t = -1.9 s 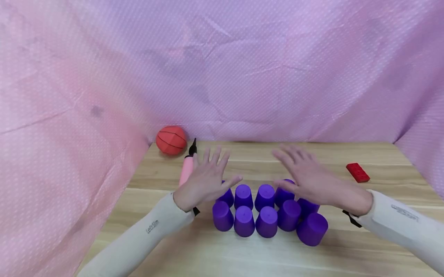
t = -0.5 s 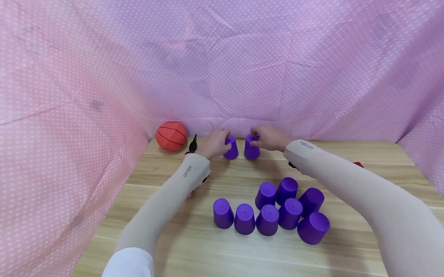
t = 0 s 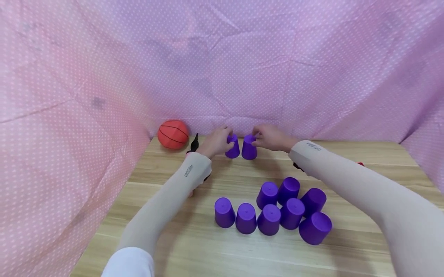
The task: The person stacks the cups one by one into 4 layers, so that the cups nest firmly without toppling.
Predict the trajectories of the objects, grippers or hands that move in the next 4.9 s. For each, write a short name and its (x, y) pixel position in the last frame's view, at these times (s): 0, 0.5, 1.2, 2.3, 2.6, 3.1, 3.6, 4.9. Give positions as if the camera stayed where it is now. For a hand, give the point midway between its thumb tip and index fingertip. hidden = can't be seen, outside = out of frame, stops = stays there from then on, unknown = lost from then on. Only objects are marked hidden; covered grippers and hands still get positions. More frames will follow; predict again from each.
purple plastic cup: (267, 195) (267, 195) (271, 196) (269, 149) stops
purple plastic cup: (289, 189) (289, 189) (289, 189) (288, 151) stops
left hand: (233, 141) (265, 191) (268, 193) (269, 145) (269, 141) (235, 161) (225, 194) (219, 215)
right hand: (252, 142) (286, 184) (293, 188) (290, 147) (288, 145) (291, 167) (276, 199) (245, 223)

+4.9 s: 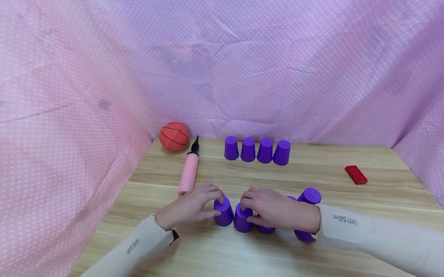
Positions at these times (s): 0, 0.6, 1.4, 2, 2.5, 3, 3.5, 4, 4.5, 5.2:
purple plastic cup: (223, 212) (223, 212) (235, 143) (240, 131) (241, 129) (250, 130) stops
purple plastic cup: (243, 219) (242, 219) (273, 142) (281, 133) stops
purple plastic cup: (266, 226) (266, 226) (266, 226) (266, 226) (266, 226) (266, 226) (267, 218) (268, 219) (266, 215) (253, 156)
purple plastic cup: (290, 208) (290, 208) (290, 208) (290, 208) (290, 208) (290, 208) (290, 212) (290, 211) (289, 210) (289, 172)
left hand: (220, 211) (219, 211) (231, 142) (237, 126) (238, 126) (250, 166) (266, 216) (267, 218) (266, 215) (250, 154)
right hand: (245, 219) (244, 218) (276, 138) (282, 127) (282, 130) (290, 184) (292, 212) (293, 212) (292, 211) (293, 172)

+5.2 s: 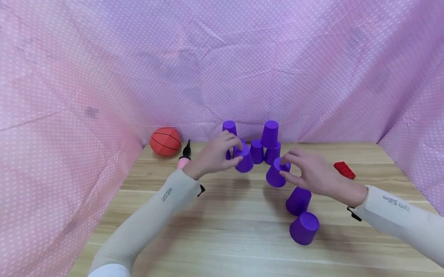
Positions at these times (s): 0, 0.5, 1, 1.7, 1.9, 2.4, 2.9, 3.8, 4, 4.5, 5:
purple plastic cup: (243, 158) (246, 132) stops
purple plastic cup: (277, 172) (278, 117) (267, 112) (263, 113) stops
purple plastic cup: (304, 229) (304, 229) (304, 229) (304, 229) (304, 229) (304, 229) (305, 230) (307, 229) (306, 229) (285, 216) (279, 217)
left hand: (240, 156) (246, 126) (248, 127) (249, 126) (248, 125) (280, 162) (313, 230) (309, 230) (308, 230) (286, 219) (280, 217)
right hand: (282, 172) (281, 111) (268, 103) (263, 102) (270, 102) (291, 148) (302, 197) (305, 200) stops

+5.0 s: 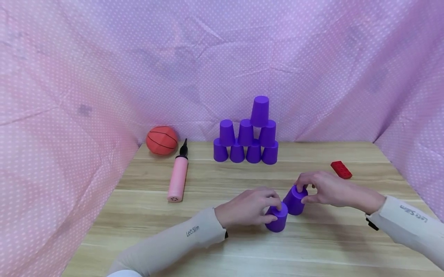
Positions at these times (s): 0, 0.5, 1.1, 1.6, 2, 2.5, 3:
purple plastic cup: (276, 217) (277, 217) (252, 164) (235, 113) stops
purple plastic cup: (295, 200) (296, 200) (285, 159) (267, 91) (254, 84) (247, 86) (247, 86)
left hand: (278, 217) (279, 218) (249, 162) (233, 104) (233, 99) stops
right hand: (301, 200) (301, 200) (293, 158) (273, 83) (254, 70) (244, 71) (244, 71)

